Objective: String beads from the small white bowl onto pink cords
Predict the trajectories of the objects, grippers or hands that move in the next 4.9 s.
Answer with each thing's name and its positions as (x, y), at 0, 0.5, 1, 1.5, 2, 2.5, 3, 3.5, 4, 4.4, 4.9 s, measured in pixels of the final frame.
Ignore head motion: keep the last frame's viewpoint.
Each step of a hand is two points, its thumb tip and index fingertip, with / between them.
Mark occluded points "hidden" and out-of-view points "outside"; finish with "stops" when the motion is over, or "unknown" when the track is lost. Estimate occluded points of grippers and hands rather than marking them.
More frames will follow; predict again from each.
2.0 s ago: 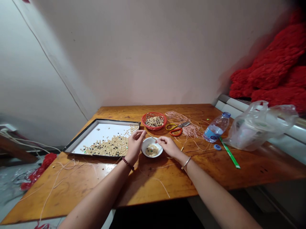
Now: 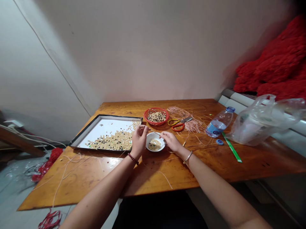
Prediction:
pink cord with beads: (154, 132) (153, 132) (154, 133) (155, 132) (158, 133) (157, 135) (156, 133) (156, 135) (158, 134) (170, 153) (171, 152)
left hand: (148, 127)/(147, 129) (147, 127)/(145, 128) (149, 128)/(149, 129) (150, 128)/(149, 130) (159, 135)/(159, 136) (156, 133)/(155, 134) (152, 130)/(151, 131) (153, 131)/(151, 132) (151, 130)/(149, 131) (142, 124)/(140, 127) (142, 123)/(141, 126)
right hand: (159, 134)/(160, 139) (158, 136)/(158, 138) (160, 133)/(159, 138) (163, 131)/(160, 142) (160, 135)/(157, 141) (161, 135)/(159, 141) (160, 136)/(161, 138) (160, 134)/(156, 139) (158, 136)/(160, 142) (161, 137)/(160, 139) (166, 128)/(163, 140)

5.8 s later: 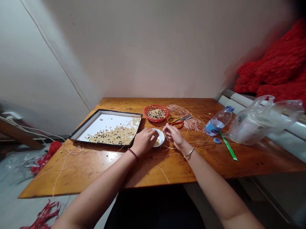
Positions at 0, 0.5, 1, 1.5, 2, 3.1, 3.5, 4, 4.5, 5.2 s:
left hand: (158, 135)/(157, 136) (158, 131)/(155, 133) (158, 132)/(156, 133) (162, 151)/(157, 143) (161, 145)/(157, 147) (158, 137)/(158, 136) (154, 127)/(150, 126) (153, 127)/(149, 127) (153, 128)/(150, 128) (151, 124)/(147, 121)
right hand: (166, 124)/(164, 132) (158, 131)/(159, 134) (159, 132)/(160, 133) (162, 128)/(163, 130) (161, 130)/(162, 132) (161, 129)/(160, 128) (160, 131)/(162, 135) (162, 133)/(168, 138) (162, 134)/(168, 138) (161, 133)/(165, 136)

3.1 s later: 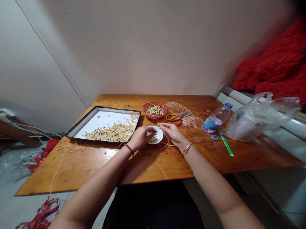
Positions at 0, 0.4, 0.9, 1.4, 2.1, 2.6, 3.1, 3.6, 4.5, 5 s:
left hand: (156, 134)/(156, 133) (152, 124)/(148, 123) (152, 124)/(148, 123) (152, 125)/(148, 124) (149, 121)/(145, 118) (150, 123)/(145, 117) (151, 123)/(146, 118) (153, 125)/(150, 121) (151, 122)/(150, 124) (150, 121)/(150, 125)
right hand: (159, 126)/(158, 125) (158, 128)/(161, 132) (161, 130)/(167, 134) (160, 131)/(167, 135) (159, 129)/(164, 133) (158, 132)/(163, 135) (158, 131)/(163, 134) (162, 127)/(167, 131) (157, 130)/(161, 134) (155, 132)/(159, 134)

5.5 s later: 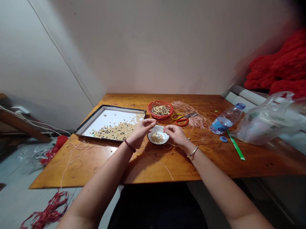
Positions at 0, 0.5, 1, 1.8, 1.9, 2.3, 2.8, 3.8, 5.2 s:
left hand: (157, 123)/(157, 122) (163, 130)/(163, 130) (161, 129)/(159, 130) (161, 140)/(158, 142) (161, 141)/(159, 142) (160, 140)/(160, 140) (159, 124)/(157, 118) (162, 128)/(160, 127) (162, 139)/(156, 141)
right hand: (163, 129)/(164, 133) (163, 128)/(162, 134) (165, 126)/(166, 130) (167, 125)/(166, 129) (166, 125)/(166, 129) (166, 125)/(166, 130) (167, 125)/(169, 134) (164, 128)/(163, 135) (173, 122)/(174, 125)

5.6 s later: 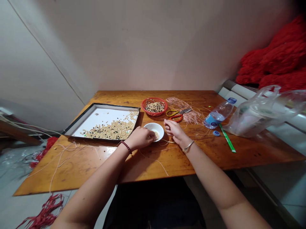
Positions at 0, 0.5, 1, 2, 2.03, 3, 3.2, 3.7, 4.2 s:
left hand: (156, 137)/(153, 139) (158, 138)/(155, 139) (157, 139)/(154, 140) (155, 125)/(151, 122) (155, 125)/(151, 122) (157, 129)/(155, 129) (153, 127)/(156, 127) (154, 126)/(150, 125) (156, 137)/(151, 140)
right hand: (163, 120)/(165, 125) (162, 121)/(162, 126) (161, 121)/(162, 127) (159, 124)/(167, 130) (159, 124)/(167, 130) (158, 127)/(160, 132) (159, 126)/(158, 131) (158, 122)/(158, 128) (163, 120)/(164, 124)

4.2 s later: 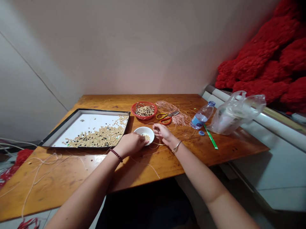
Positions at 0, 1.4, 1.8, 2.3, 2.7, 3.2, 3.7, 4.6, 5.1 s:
left hand: (147, 141)/(142, 145) (146, 129)/(144, 128) (145, 131)/(143, 129) (146, 131)/(143, 130) (145, 131)/(142, 129) (146, 132)/(143, 128) (146, 130)/(142, 129) (146, 130)/(141, 130) (147, 132)/(143, 131)
right hand: (153, 125)/(154, 128) (148, 128)/(154, 134) (147, 130)/(155, 134) (147, 130)/(154, 135) (147, 130)/(155, 135) (147, 130)/(155, 135) (148, 129)/(156, 135) (148, 130)/(156, 135) (148, 131)/(153, 137)

